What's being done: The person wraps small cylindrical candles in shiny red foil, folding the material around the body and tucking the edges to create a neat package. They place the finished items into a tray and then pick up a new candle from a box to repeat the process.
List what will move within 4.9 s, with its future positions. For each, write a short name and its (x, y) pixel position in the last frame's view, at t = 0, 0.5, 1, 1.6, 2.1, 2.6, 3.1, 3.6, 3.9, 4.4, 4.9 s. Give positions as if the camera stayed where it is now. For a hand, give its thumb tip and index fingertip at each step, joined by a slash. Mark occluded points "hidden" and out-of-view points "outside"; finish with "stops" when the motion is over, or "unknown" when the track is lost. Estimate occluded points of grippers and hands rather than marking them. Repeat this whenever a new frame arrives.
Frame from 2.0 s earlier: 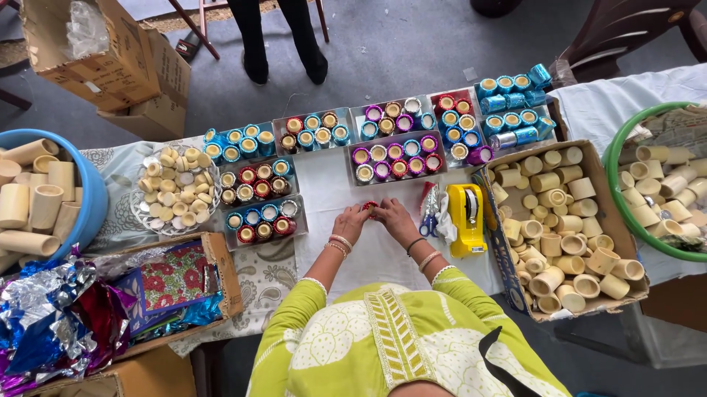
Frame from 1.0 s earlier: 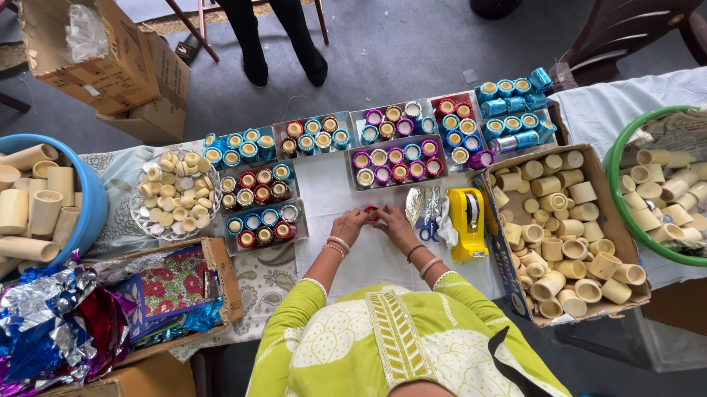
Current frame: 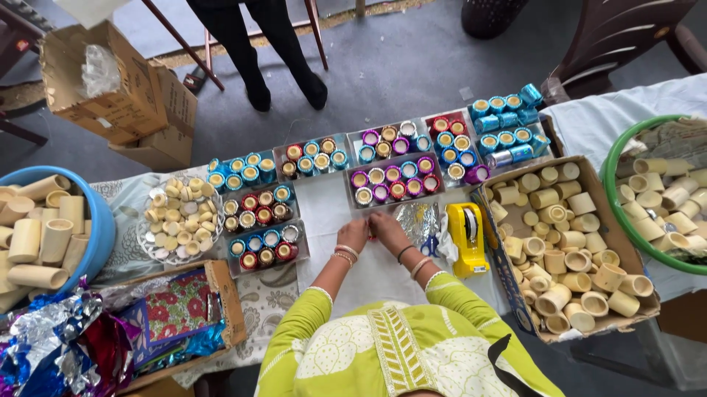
left hand: (367, 223)/(363, 225) (367, 228)/(366, 223) (368, 226)/(363, 222) (365, 225)/(363, 216) (364, 237)/(365, 227) (364, 224)/(361, 217) (362, 225)/(360, 225) (350, 226)/(352, 222) (361, 228)/(358, 226) stops
right hand: (372, 224)/(372, 222) (371, 232)/(371, 222) (370, 223)/(371, 219) (369, 222)/(371, 217) (370, 238)/(369, 229) (372, 240)/(370, 230) (370, 239)/(369, 232) (378, 226)/(376, 221) (365, 228)/(364, 223) stops

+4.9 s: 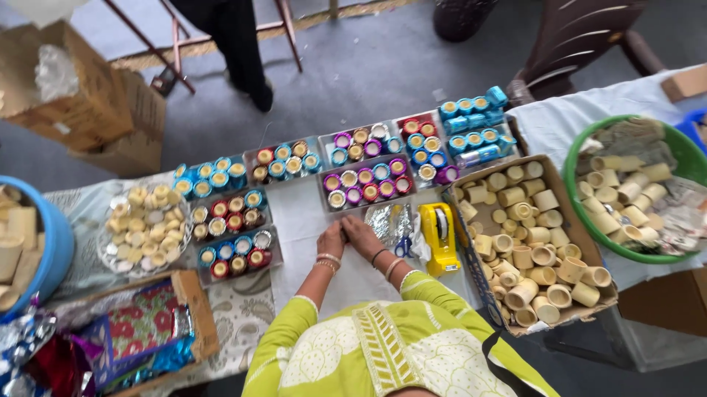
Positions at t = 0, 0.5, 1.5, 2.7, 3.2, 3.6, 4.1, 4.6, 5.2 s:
red foil-wrapped candle: (346, 236) (346, 236) (358, 239) stops
small white wax disc: hidden hidden hidden hidden (153, 255) (251, 252) (355, 243) (357, 245) (359, 236)
left hand: (342, 231)/(341, 226) (343, 235)/(338, 230) (354, 259)/(362, 241) (162, 262)/(153, 254) (158, 253)/(155, 245) (259, 259)/(255, 242) (364, 252)/(358, 233) (361, 255)/(360, 236) (358, 244)/(361, 229)
right hand: (347, 233)/(344, 224) (354, 229)/(351, 217) (392, 280)/(396, 277) unknown

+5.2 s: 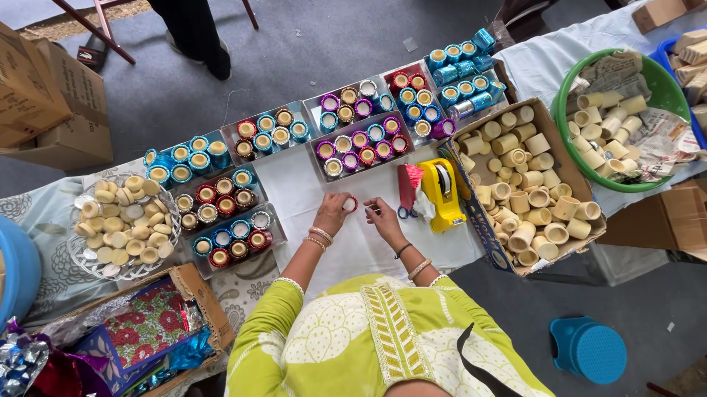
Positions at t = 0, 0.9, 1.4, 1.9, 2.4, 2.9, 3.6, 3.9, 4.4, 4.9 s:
red foil-wrapped candle: (349, 204) (349, 204) (347, 203) (344, 209) (293, 194) (269, 168) stops
small white wax disc: (349, 204) (349, 204) (347, 202) (344, 208) (292, 192) (269, 167) stops
left hand: (348, 212)/(350, 196) (348, 215)/(349, 207) (346, 215)/(346, 192) (347, 219)/(342, 197) (302, 202)/(290, 183) (279, 176)/(262, 160) (337, 233)/(330, 211) (339, 248)/(334, 222) stops
right hand: (366, 209)/(366, 205) (353, 202)/(357, 194) (375, 202)/(373, 207) (380, 235)/(380, 225) (381, 234)/(380, 223) (381, 233)/(380, 224) (385, 231)/(384, 222) (384, 230)/(383, 222) (442, 146)/(454, 131) (440, 132)/(459, 113)

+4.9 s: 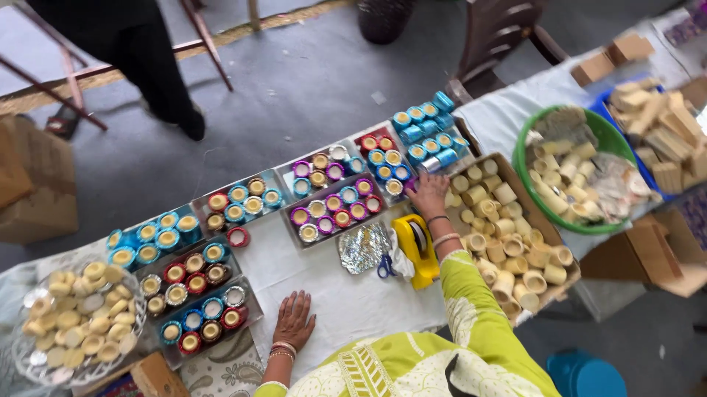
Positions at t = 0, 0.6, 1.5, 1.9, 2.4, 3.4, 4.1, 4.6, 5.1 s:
unwrapped cream cylindrical candle: hidden (482, 200) (486, 206) (469, 218) (471, 214) (465, 224) (366, 261) (359, 272) (351, 273)
left hand: (314, 315)/(309, 292) (314, 315)/(308, 292) (318, 311)/(312, 286) (316, 312)/(309, 287) (316, 308)/(309, 285) (315, 308)/(308, 284) (379, 279)/(372, 248) (360, 284)/(361, 261) (356, 284)/(354, 263)
right hand: (406, 188)/(422, 169) (473, 202)/(491, 192) (475, 209)/(494, 197) (476, 210)/(464, 210) (460, 219)/(473, 208) (461, 228)/(474, 217) (378, 254)/(363, 248) (363, 278)/(363, 258) (366, 281)/(363, 272)

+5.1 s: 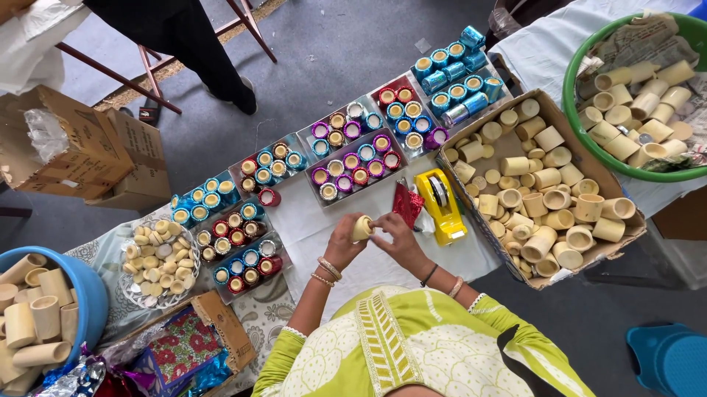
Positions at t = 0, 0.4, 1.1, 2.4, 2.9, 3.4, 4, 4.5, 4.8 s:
unwrapped cream cylindrical candle: (362, 227) (363, 229) (365, 229) (355, 238) (358, 235) (361, 235) (363, 241) stops
blue-handled scissors: (414, 217) (414, 217) (414, 217) (419, 226) (406, 230) (395, 232) (409, 233) (395, 238) (412, 233)
left hand: (368, 238)/(363, 217) (367, 242)/(363, 217) (374, 241)/(364, 221) (366, 251)/(362, 227) (367, 248)/(366, 225) (367, 245)/(365, 224) (369, 255)/(372, 236) stops
right hand: (377, 235)/(373, 226) (370, 242)/(372, 230) (372, 239)/(375, 229) (429, 221)/(429, 215) (409, 226)/(411, 222) (399, 232)/(401, 226) (416, 222)/(417, 218) (401, 237)/(401, 233) (419, 220)/(419, 214)

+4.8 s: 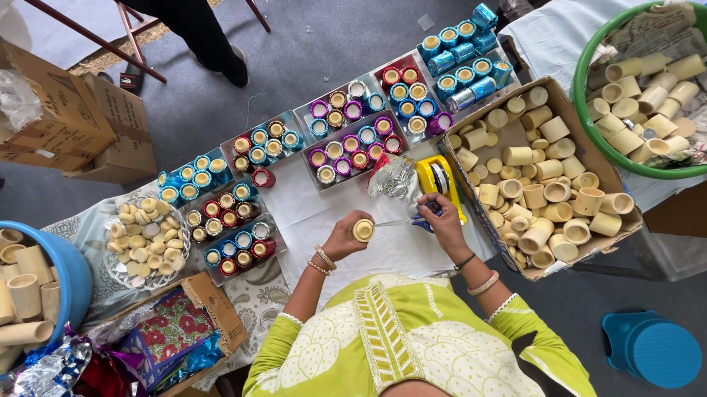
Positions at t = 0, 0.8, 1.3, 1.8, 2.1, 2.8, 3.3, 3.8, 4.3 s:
unwrapped cream cylindrical candle: (362, 229) (366, 221) (369, 217) (370, 212) (357, 214) (352, 215) (371, 211) (378, 220) (366, 214)
blue-handled scissors: (412, 222) (404, 207) stops
left hand: (367, 243)/(370, 224) (377, 234)/(367, 211) (379, 229)/(370, 207) (371, 228)/(377, 216) (364, 219)/(358, 205) (356, 219)/(349, 206) (373, 223)/(377, 212) (373, 232)/(386, 223) (366, 229)/(362, 206)
right hand: (419, 208)/(418, 202) (400, 214)/(398, 203) (378, 213)/(373, 206) (384, 205)/(369, 204) (375, 211)/(365, 199) (357, 221)/(363, 204) (389, 198)/(373, 192) (386, 198)/(364, 198) (380, 202)/(362, 199)

